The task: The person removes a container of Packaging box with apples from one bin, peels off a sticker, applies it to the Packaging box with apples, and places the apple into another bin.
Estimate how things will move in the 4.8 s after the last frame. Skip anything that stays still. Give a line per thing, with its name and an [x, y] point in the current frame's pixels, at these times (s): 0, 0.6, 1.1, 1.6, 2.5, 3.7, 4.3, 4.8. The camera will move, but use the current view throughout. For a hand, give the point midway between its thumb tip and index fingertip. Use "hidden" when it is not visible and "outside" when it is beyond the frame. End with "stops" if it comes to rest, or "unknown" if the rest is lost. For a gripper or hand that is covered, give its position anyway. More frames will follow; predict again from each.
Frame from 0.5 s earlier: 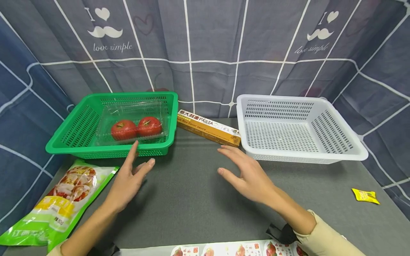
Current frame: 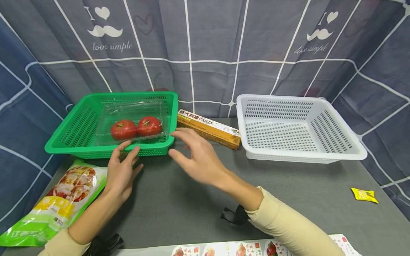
clear plastic box with two apples: [133, 122] [133, 122] [131, 122] [129, 122] [123, 123] [119, 123] [120, 118] [128, 114]
right hand: [167, 143] [145, 114] [136, 113] [138, 112] [141, 115] [137, 115] [141, 109] [154, 105]

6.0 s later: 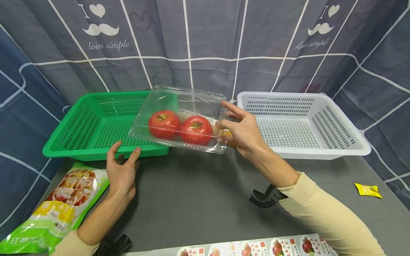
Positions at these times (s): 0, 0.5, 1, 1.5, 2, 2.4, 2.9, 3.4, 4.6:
clear plastic box with two apples: [180, 119] [201, 146] [213, 172] [216, 190] [212, 180] [212, 178] stops
left hand: [125, 144] [126, 144] [126, 144] [125, 144] [126, 144] [125, 144] [125, 143] [123, 144] [154, 202]
right hand: [217, 113] [242, 138] [254, 159] [252, 174] [247, 172] [245, 167] [245, 165] [245, 166] [225, 230]

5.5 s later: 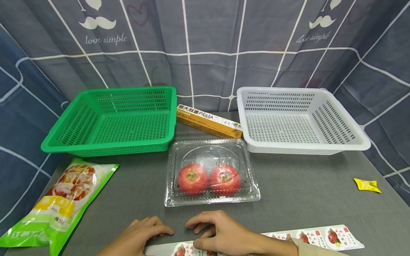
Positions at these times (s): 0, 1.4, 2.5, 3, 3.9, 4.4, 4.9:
white fruit label sticker: [186, 250] [188, 244] [194, 245] [197, 245] [204, 236] [217, 184] [212, 167]
left hand: [167, 250] [168, 243] [169, 242] [169, 242] [169, 238] [167, 240] [163, 240]
right hand: [187, 238] [178, 249] [185, 248] [190, 249] [208, 234] [222, 181] [218, 163]

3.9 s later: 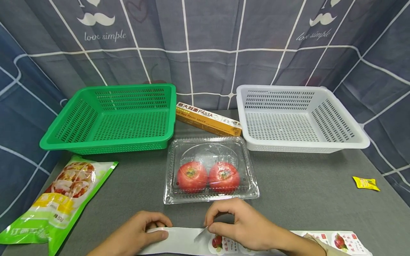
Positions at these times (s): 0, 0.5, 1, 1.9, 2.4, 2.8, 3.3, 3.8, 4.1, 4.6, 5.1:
white fruit label sticker: [203, 234] [216, 182] [212, 165] [207, 164] stops
left hand: [168, 235] [166, 237] [162, 237] [162, 221] [160, 176] [167, 175] [167, 174] [168, 175] [169, 177] stops
right hand: [207, 232] [221, 179] [217, 161] [213, 159] [211, 159] [210, 160] [210, 159] [209, 160] [207, 164] [203, 159] [208, 162]

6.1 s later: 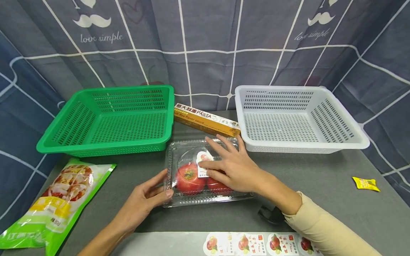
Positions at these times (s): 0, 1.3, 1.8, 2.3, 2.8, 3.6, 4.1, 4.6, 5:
left hand: [168, 182] [168, 181] [168, 178] [172, 174] [172, 173] [172, 174] [170, 175] [166, 176] [162, 178]
right hand: [201, 169] [205, 164] [209, 170] [221, 159] [270, 149] [309, 136] [307, 138] stops

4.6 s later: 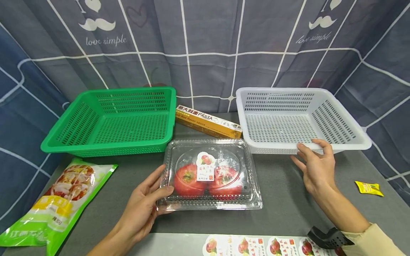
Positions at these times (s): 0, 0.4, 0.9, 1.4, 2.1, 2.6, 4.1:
clear plastic box with two apples: [209, 176] [210, 178] [219, 155] [247, 126] [281, 103] [295, 116] hidden
white fruit label sticker: [206, 167] [203, 170] [213, 147] [241, 117] [274, 94] [292, 106] hidden
left hand: [167, 177] [163, 179] [168, 157] [199, 125] [241, 102] [264, 108] unknown

